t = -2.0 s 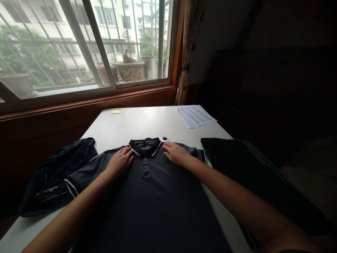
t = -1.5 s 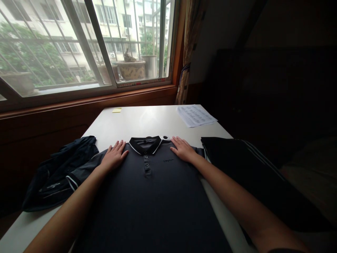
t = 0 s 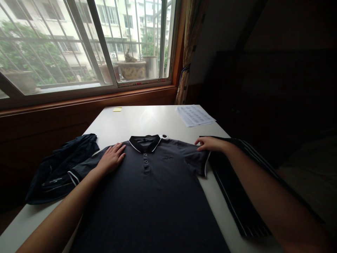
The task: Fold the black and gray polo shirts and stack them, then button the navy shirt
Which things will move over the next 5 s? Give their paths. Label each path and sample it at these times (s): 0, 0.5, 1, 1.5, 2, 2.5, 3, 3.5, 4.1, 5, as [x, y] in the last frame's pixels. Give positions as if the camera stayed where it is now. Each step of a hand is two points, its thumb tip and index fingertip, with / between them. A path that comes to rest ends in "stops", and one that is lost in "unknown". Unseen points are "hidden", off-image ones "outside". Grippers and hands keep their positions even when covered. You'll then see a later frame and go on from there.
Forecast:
dark gray polo shirt with white trim: [148, 190] [149, 189] [147, 188] [148, 188] [150, 190] [150, 189] [150, 186] [150, 185] [149, 181] [149, 180]
left hand: [125, 154]/[126, 146] [147, 157]/[152, 151] [187, 171]/[184, 155] [181, 175]/[181, 160] [126, 170]/[128, 160] [124, 150]/[122, 144] [126, 147]/[126, 142] [132, 145]/[132, 139] [132, 140]/[131, 134] [128, 145]/[128, 138]
right hand: [198, 150]/[195, 145] [197, 149]/[199, 141] [198, 158]/[201, 144] [205, 158]/[204, 146] [185, 151]/[182, 146] [169, 146]/[170, 141] [171, 143]/[171, 139] [169, 142]/[169, 138] [167, 136]/[168, 131] [171, 139]/[171, 133]

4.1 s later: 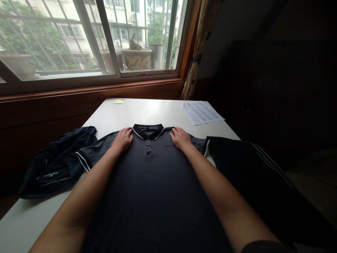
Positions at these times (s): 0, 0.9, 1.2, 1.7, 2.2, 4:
dark gray polo shirt with white trim: [150, 180] [149, 179] [148, 182] [150, 186] [150, 188] [149, 197]
left hand: [133, 135]/[132, 130] [128, 141]/[129, 133] [118, 150]/[121, 141] [148, 167]/[151, 154] [122, 200]/[128, 183] [97, 230]/[105, 217]
right hand: [171, 134]/[172, 129] [175, 137]/[176, 130] [182, 143]/[181, 135] [162, 164]/[161, 151] [175, 197]/[170, 177] [213, 174]/[210, 174]

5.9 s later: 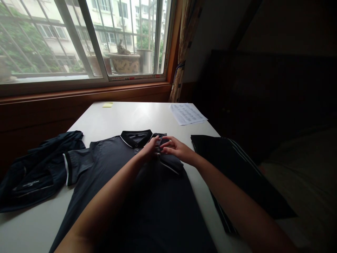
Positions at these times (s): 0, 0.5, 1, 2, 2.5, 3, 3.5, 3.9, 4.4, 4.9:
right hand: [166, 149]/[163, 138] [181, 171]/[177, 159] [183, 169]/[178, 160] [179, 175]/[173, 170] [167, 183]/[165, 165] [172, 194]/[168, 173] [173, 193]/[170, 173] [175, 195]/[171, 176] unknown

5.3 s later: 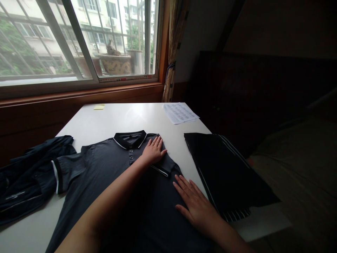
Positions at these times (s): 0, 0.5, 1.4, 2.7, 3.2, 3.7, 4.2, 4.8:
left hand: [166, 151]/[163, 140] [168, 188]/[173, 172] unknown

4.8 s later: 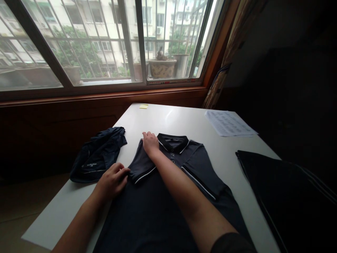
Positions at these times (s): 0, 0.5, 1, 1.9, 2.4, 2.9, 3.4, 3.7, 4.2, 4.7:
dark gray polo shirt with white trim: [167, 193] [168, 192] [167, 193] [170, 194] [171, 196] stops
left hand: [126, 176]/[131, 171] [136, 190]/[143, 173] [137, 202]/[143, 182] [149, 149]/[150, 140] [154, 150]/[155, 139] [158, 166]/[157, 152] [159, 150]/[155, 140] [159, 146]/[155, 137] [160, 147]/[159, 138] [158, 148]/[159, 141]
right hand: [144, 139]/[142, 135] [137, 157]/[136, 147] [140, 148]/[140, 140] [156, 179]/[151, 167] [161, 189]/[156, 172] [183, 195]/[175, 175] [193, 158]/[197, 147] [193, 152]/[196, 143] [188, 151]/[189, 142] [191, 151]/[191, 143]

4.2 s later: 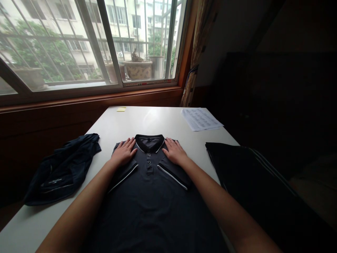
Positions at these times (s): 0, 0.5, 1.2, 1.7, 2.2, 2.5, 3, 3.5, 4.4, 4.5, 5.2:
dark gray polo shirt with white trim: [150, 193] [151, 195] [149, 199] [149, 201] [149, 202] [149, 202] [150, 199] [150, 193] stops
left hand: [137, 149]/[136, 140] [134, 151]/[136, 143] [128, 174]/[129, 160] [126, 188]/[126, 169] [125, 195]/[125, 176] [124, 191]/[126, 173] [128, 160]/[130, 153] [129, 153]/[129, 146] [127, 143]/[125, 138] [123, 141]/[122, 137] [118, 141]/[116, 135]
right hand: [163, 149]/[165, 140] [166, 149]/[167, 141] [171, 165]/[173, 153] [177, 172]/[177, 159] [180, 177]/[179, 163] [179, 176]/[179, 162] [177, 158]/[178, 151] [173, 148]/[175, 142] [170, 143]/[171, 137] [172, 146]/[172, 139] [203, 200]/[201, 184]

